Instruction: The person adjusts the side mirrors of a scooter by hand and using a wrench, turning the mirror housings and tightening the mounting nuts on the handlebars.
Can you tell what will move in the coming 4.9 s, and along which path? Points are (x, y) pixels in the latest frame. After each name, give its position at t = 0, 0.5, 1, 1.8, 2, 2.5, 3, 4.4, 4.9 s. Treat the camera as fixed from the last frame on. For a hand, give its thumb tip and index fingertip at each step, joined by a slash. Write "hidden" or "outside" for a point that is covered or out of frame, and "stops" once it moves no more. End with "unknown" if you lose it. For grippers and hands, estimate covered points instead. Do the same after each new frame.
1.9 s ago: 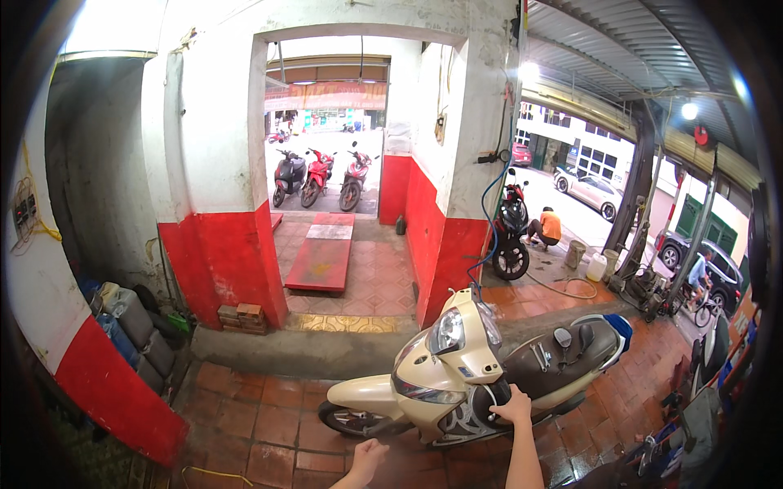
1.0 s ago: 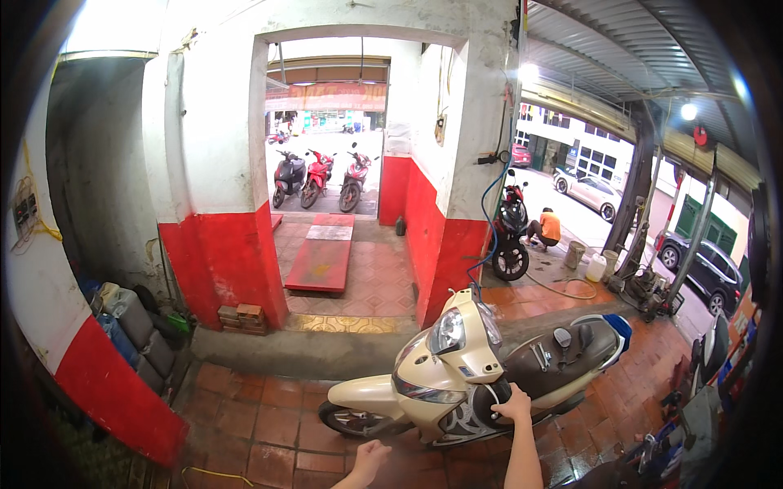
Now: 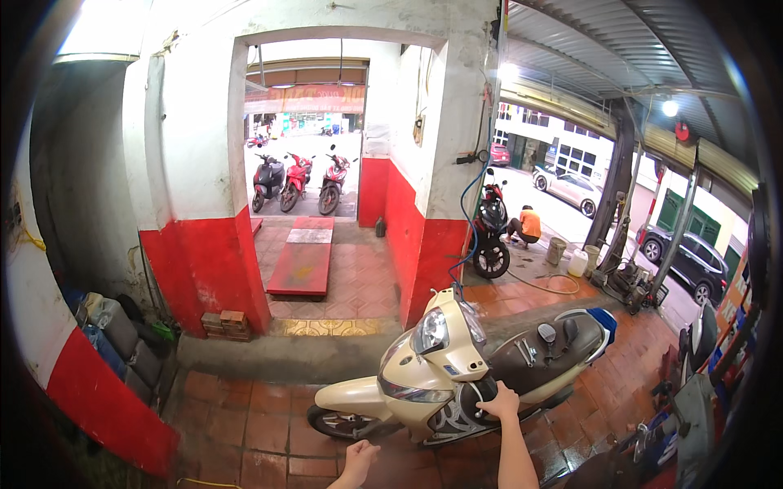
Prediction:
left hand: (380, 446)/(365, 454) (382, 444)/(365, 452) (384, 447)/(368, 455) (382, 450)/(366, 457) (378, 447)/(364, 456) (375, 449)/(359, 455) (384, 450)/(367, 452) (485, 373)/(493, 360) (503, 370)/(504, 362)
right hand: (480, 406)/(499, 391) (479, 406)/(497, 389) (485, 405)/(500, 389) (484, 404)/(499, 388) (481, 405)/(497, 386) (478, 405)/(497, 387) (477, 408)/(494, 390) (480, 404)/(500, 393) (512, 394)/(509, 396)

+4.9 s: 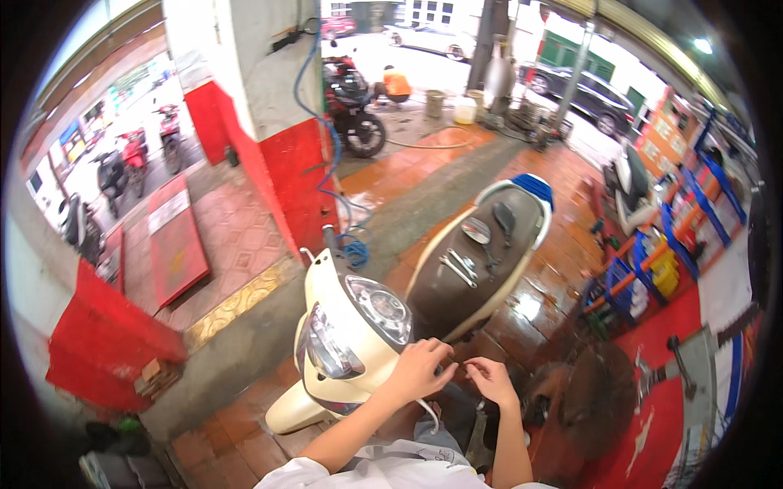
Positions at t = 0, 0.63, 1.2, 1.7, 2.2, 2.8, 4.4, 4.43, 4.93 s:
silver combination wrench: (458, 271) (458, 271) (458, 271) (451, 268) (446, 269) (468, 247) (451, 382) (450, 386) (477, 421)
silver threaded mirror adapter bolt: (470, 262) (470, 262) (470, 262) (470, 262) (470, 262) (472, 260) (391, 389) (379, 388) outside
left hand: (454, 367)/(450, 352) (446, 344)/(437, 339) (444, 344)/(432, 338) (444, 343)/(433, 336) (443, 344)/(431, 339) (443, 342)/(432, 337) (395, 391)/(403, 391) (381, 389)/(391, 392) outside
right hand: (472, 366)/(469, 365) (471, 280)/(473, 281) (464, 278)/(470, 277) (456, 286)/(460, 286) (454, 286)/(456, 286) (465, 266)/(470, 266) (446, 407)/(440, 410) (445, 409)/(439, 414) (469, 440)/(466, 441)

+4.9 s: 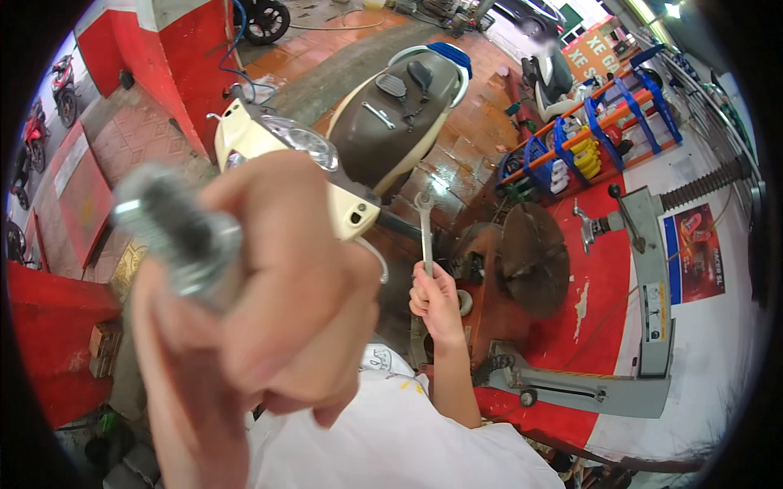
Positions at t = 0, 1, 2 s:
silver combination wrench: (426, 235) (397, 215) (384, 235)
silver threaded mirror adapter bolt: (180, 232) (284, 197) hidden
left hand: (270, 389)/(246, 340) (270, 193)/(290, 215) (336, 216)/(341, 208)
right hand: (419, 271)/(416, 274) (404, 247)/(399, 258) (390, 261)/(383, 272)

